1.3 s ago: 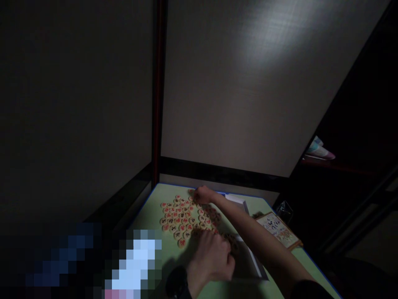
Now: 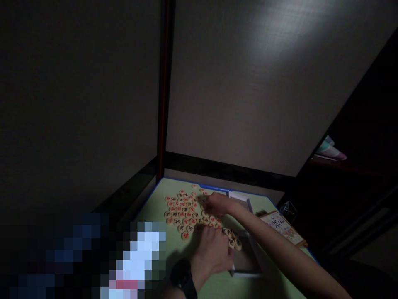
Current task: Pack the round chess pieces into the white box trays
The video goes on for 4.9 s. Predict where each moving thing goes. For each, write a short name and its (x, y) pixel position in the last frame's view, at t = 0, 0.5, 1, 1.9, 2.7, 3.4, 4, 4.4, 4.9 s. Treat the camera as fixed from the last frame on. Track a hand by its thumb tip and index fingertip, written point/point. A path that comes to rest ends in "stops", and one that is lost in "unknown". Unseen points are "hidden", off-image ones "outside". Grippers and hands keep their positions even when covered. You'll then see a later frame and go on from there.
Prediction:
round wooden chess piece, black character: hidden hidden hidden (199, 209) (214, 216) (230, 223) (232, 229) (235, 256) (230, 255)
left hand: (229, 248)/(223, 245) (232, 251)/(225, 247) (231, 251)/(223, 247) (218, 206)/(220, 209) (233, 221)/(229, 213) (233, 225)/(229, 216) (236, 231)/(232, 222) (224, 229)/(218, 232) (226, 255)/(221, 259)
right hand: (210, 212)/(208, 214) (214, 201)/(206, 202) (190, 195)/(186, 193) (216, 200)/(213, 191) (240, 216)/(236, 211) (233, 231)/(229, 221) (234, 238)/(230, 228) (241, 264)/(237, 260) (236, 267)/(229, 256)

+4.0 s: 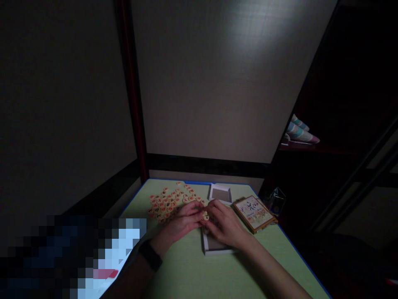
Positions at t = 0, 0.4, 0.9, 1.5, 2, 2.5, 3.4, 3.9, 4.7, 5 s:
round wooden chess piece, black character: (206, 215) (212, 239) (209, 239) (207, 237) stops
left hand: (204, 215)/(204, 208) (200, 217)/(194, 220) (202, 238)/(198, 243) (201, 240)/(197, 243) (201, 241)/(197, 244) (201, 240)/(195, 241) (206, 240)/(202, 240) (206, 239)/(203, 240) (167, 193)/(165, 194) (152, 207)/(152, 208)
right hand: (204, 222)/(202, 214) (214, 245)/(211, 242) (211, 248)/(205, 240) (218, 244)/(208, 236) (218, 243)/(209, 237) (217, 241)/(212, 234) (222, 213)/(219, 208) stops

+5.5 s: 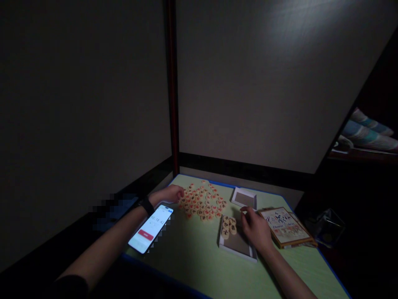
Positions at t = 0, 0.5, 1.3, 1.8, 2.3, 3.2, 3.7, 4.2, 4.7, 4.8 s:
round wooden chess piece: (244, 212) (244, 213) (243, 212) (243, 213) (243, 214) (243, 214) (243, 213) (243, 214) (237, 203) (238, 204)
round wooden chess piece, black character: hidden hidden hidden hidden hidden hidden (193, 189) (209, 196) (232, 205) (234, 207)
left hand: (174, 200)/(180, 200) (173, 202)/(177, 202) (173, 202)/(175, 204) (172, 202)/(174, 204) (173, 194)/(177, 197) (185, 192)/(187, 188) (188, 191)/(194, 191) (190, 192)/(194, 191) (229, 206)/(233, 204) (233, 210)/(240, 207)
right hand: (243, 214)/(240, 212) (242, 215)/(239, 213) (243, 214)/(240, 212) (242, 215)/(239, 213) (241, 215)/(239, 213) (242, 215)/(239, 214) (241, 215)/(239, 214) (242, 216)/(238, 214) (242, 207)/(237, 201) (241, 209)/(237, 203)

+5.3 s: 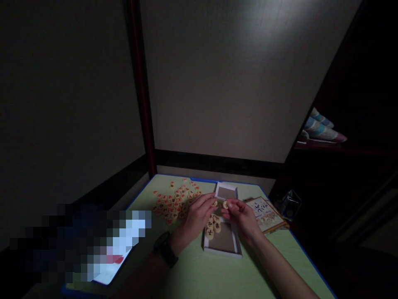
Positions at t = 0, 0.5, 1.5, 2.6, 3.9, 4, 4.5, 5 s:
round wooden chess piece: (226, 204) (223, 237) (217, 237) hidden hidden hidden hidden hidden
round wooden chess piece, black character: (215, 203) (213, 205) (214, 206) (217, 236) stops
left hand: (214, 205)/(219, 201) (211, 207)/(217, 203) (212, 210)/(217, 201) (209, 210)/(211, 213) (191, 198)/(192, 195) (192, 203)/(194, 199) (220, 224)/(219, 221) (212, 215)/(210, 217)
right hand: (227, 204)/(225, 203) (226, 235)/(222, 238) (222, 229)/(219, 225) (226, 244)/(217, 234) (226, 212)/(225, 213) (225, 210)/(221, 209) (205, 192)/(200, 192) (207, 190)/(201, 193)

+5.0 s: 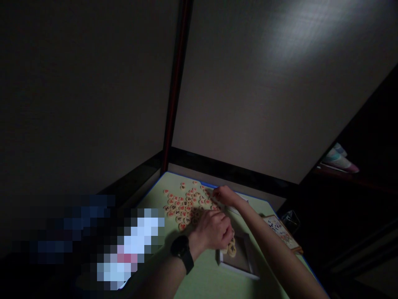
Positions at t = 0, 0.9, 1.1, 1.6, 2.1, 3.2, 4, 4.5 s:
round wooden chess piece, black character: hidden hidden hidden hidden (195, 207) (226, 256) stops
left hand: (228, 227)/(225, 229) (249, 271)/(243, 263) (248, 267)/(243, 262) (247, 265)/(243, 263) (246, 262)/(244, 261) (222, 216)/(220, 224) stops
right hand: (218, 197)/(211, 199) (206, 209)/(201, 213) (205, 209)/(201, 213) (204, 216)/(194, 216) (200, 216)/(192, 216) (231, 264)/(223, 264) (230, 267)/(223, 266) (232, 267)/(224, 265)

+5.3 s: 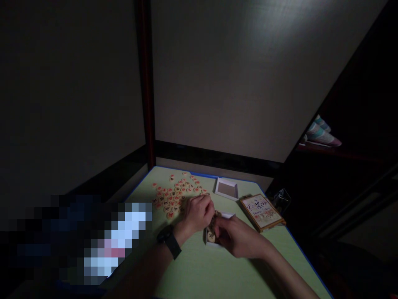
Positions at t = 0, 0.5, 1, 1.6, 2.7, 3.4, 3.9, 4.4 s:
round wooden chess piece: hidden hidden hidden (199, 181) (210, 180) (211, 188) (190, 188) hidden
left hand: (210, 202)/(208, 210) (198, 191)/(198, 198) unknown
right hand: (225, 241)/(218, 240) (228, 229)/(222, 227) (214, 197)/(207, 196) (204, 184)/(199, 187) (209, 184)/(204, 183) (212, 190)/(206, 189) (192, 190)/(186, 192) (186, 187)/(183, 185)

